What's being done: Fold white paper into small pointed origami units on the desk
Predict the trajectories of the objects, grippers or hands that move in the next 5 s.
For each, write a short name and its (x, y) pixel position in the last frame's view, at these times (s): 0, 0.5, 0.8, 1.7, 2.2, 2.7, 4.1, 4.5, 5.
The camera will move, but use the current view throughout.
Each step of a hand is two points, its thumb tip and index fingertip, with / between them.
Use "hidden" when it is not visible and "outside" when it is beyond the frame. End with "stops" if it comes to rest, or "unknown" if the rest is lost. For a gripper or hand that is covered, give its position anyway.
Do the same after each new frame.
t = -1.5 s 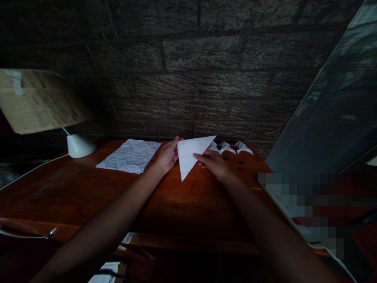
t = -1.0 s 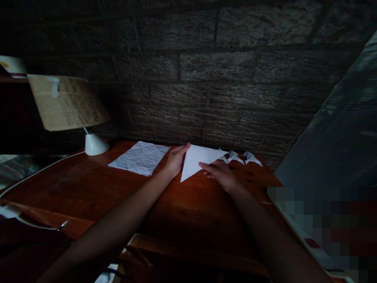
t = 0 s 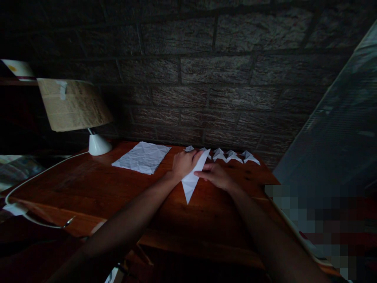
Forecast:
white folded paper triangle: (192, 175) (190, 175) (190, 175) (186, 181) (198, 171) (205, 165) (215, 178) (215, 180) (216, 183)
left hand: (201, 152)/(198, 158) (197, 150)/(194, 158) (198, 150)/(193, 159) (192, 143)/(188, 159) (202, 155)/(196, 163) (199, 151)/(198, 161) (214, 178)/(211, 178) (215, 181)/(211, 181) (215, 181)/(211, 182)
right hand: (195, 174)/(196, 176) (192, 171)/(195, 177) (193, 171)/(195, 176) (189, 178)/(192, 182) (201, 167)/(203, 173) (209, 162)/(209, 166) (210, 163)/(209, 163) (215, 155)/(212, 157) (218, 152)/(216, 150)

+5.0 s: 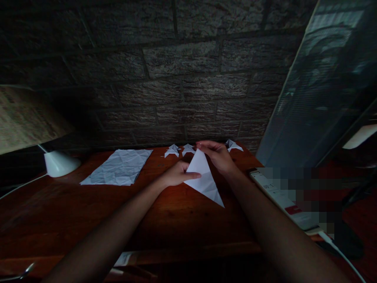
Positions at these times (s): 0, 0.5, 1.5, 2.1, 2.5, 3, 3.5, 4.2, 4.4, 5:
white folded paper triangle: (202, 178) (201, 173) (186, 151) (186, 151) (192, 154) (196, 152) (190, 153) (187, 153) (189, 150) (197, 140)
left hand: (201, 177)/(198, 178) (200, 171)/(197, 173) (186, 149)/(186, 151) (188, 152)/(188, 153) (193, 158)/(192, 161) (191, 155)/(191, 157) (180, 146)/(178, 145) (178, 143)/(183, 147) (184, 147)/(186, 151) (192, 153)/(190, 162)
right hand: (198, 145)/(197, 143) (202, 140)/(201, 139) (193, 154)/(193, 154) (195, 152)/(195, 153) (194, 152)/(197, 159) (198, 147)/(198, 152) (192, 154)/(194, 157) (189, 155)/(192, 160) (191, 152)/(194, 157) (199, 143)/(202, 150)

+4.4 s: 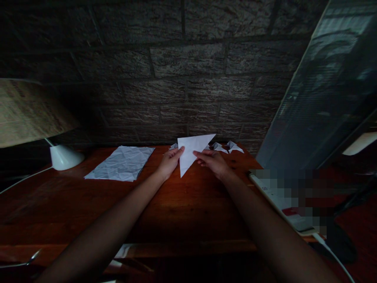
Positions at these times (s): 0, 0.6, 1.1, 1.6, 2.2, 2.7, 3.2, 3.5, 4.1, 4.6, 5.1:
white folded paper triangle: (191, 150) (199, 141) (193, 149) (186, 159) (186, 162) (202, 179) (200, 180) (191, 161) (193, 163) (185, 157) (185, 158)
left hand: (186, 146)/(188, 150) (193, 153)/(191, 161) (191, 151)/(192, 152) (188, 149)/(187, 153) (189, 150)/(187, 148) (197, 162)/(196, 164) (199, 165)/(195, 167) (190, 152)/(187, 154) (192, 155)/(191, 151) (186, 149)/(183, 146) (191, 155)/(188, 151)
right hand: (193, 152)/(195, 157) (201, 143)/(204, 150) (195, 150)/(198, 154) (192, 151)/(194, 153) (197, 145)/(196, 151) (194, 150)/(194, 154) (196, 148)/(195, 149) (193, 153)/(193, 157) (194, 149)/(195, 159) (192, 155)/(190, 153) (194, 153)/(192, 154)

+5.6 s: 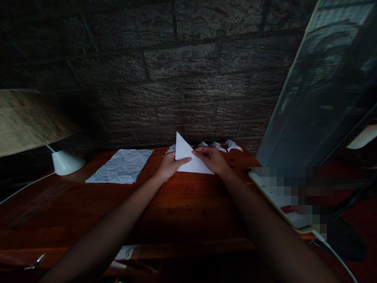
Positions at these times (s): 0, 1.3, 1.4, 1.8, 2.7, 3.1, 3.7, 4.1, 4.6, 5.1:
white folded paper triangle: (188, 159) (186, 153) (185, 154) (190, 148) (203, 137) (188, 155) (188, 164) (190, 164) stops
left hand: (192, 158)/(190, 155) (184, 149)/(185, 150) (182, 147)/(183, 151) (185, 149)/(186, 152) (192, 155)/(191, 158) (187, 152)/(188, 150) (190, 156)/(191, 153) (192, 157)/(192, 157) (194, 159)/(194, 159) (189, 152)/(191, 157)
right hand: (193, 151)/(192, 154) (185, 158)/(191, 165) (184, 158)/(190, 166) (189, 151)/(193, 159) (203, 140)/(208, 150) (190, 158)/(194, 162) (192, 152)/(193, 153) (195, 147)/(196, 150) (207, 140)/(209, 141) (195, 147)/(196, 148)

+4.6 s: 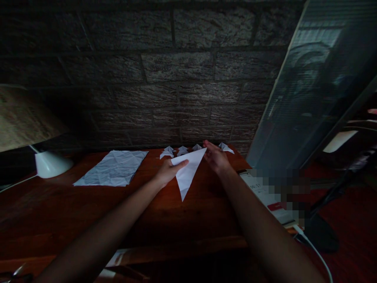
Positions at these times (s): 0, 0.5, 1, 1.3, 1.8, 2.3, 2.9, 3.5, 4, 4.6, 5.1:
white folded paper triangle: (187, 169) (186, 166) (187, 172) (184, 169) (198, 175) (196, 171) (187, 157) (179, 160) (178, 160) (177, 159) (180, 155)
left hand: (188, 161)/(188, 161) (184, 155)/(186, 159) (187, 158)/(188, 163) (184, 155)/(183, 159) (189, 164)/(187, 169) (190, 162)/(190, 167) (186, 158)/(185, 158) (175, 149)/(172, 149) (171, 145)/(174, 149) (167, 143)/(170, 148) (177, 151)/(177, 150)
right hand: (201, 144)/(202, 144) (190, 150)/(191, 151) (190, 150)/(190, 151) (191, 151)/(191, 150) (196, 147)/(197, 144) (191, 149)/(191, 152) (189, 155)/(189, 157) (183, 161)/(185, 164) (180, 165)/(183, 168) (179, 164)/(182, 168) (183, 159)/(185, 162)

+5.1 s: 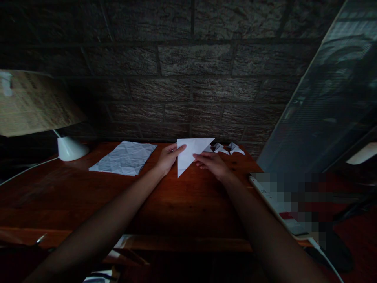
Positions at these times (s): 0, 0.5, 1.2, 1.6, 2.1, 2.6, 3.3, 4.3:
white folded paper triangle: (190, 151) (193, 151) (193, 154) (193, 154) (191, 156) (189, 157) (184, 161) (185, 162)
left hand: (188, 147)/(187, 146) (190, 152)/(187, 140) (190, 154)/(189, 142) (190, 154)/(189, 142) (187, 150)/(186, 143) (188, 146)/(187, 147) (185, 150)/(183, 140) (188, 154)/(189, 144)
right hand: (193, 155)/(195, 158) (197, 150)/(197, 152) (204, 148)/(201, 145) (203, 147)/(202, 145) (205, 144)/(209, 138) (199, 150)/(203, 142) (195, 155)/(195, 150) (199, 149)/(198, 148)

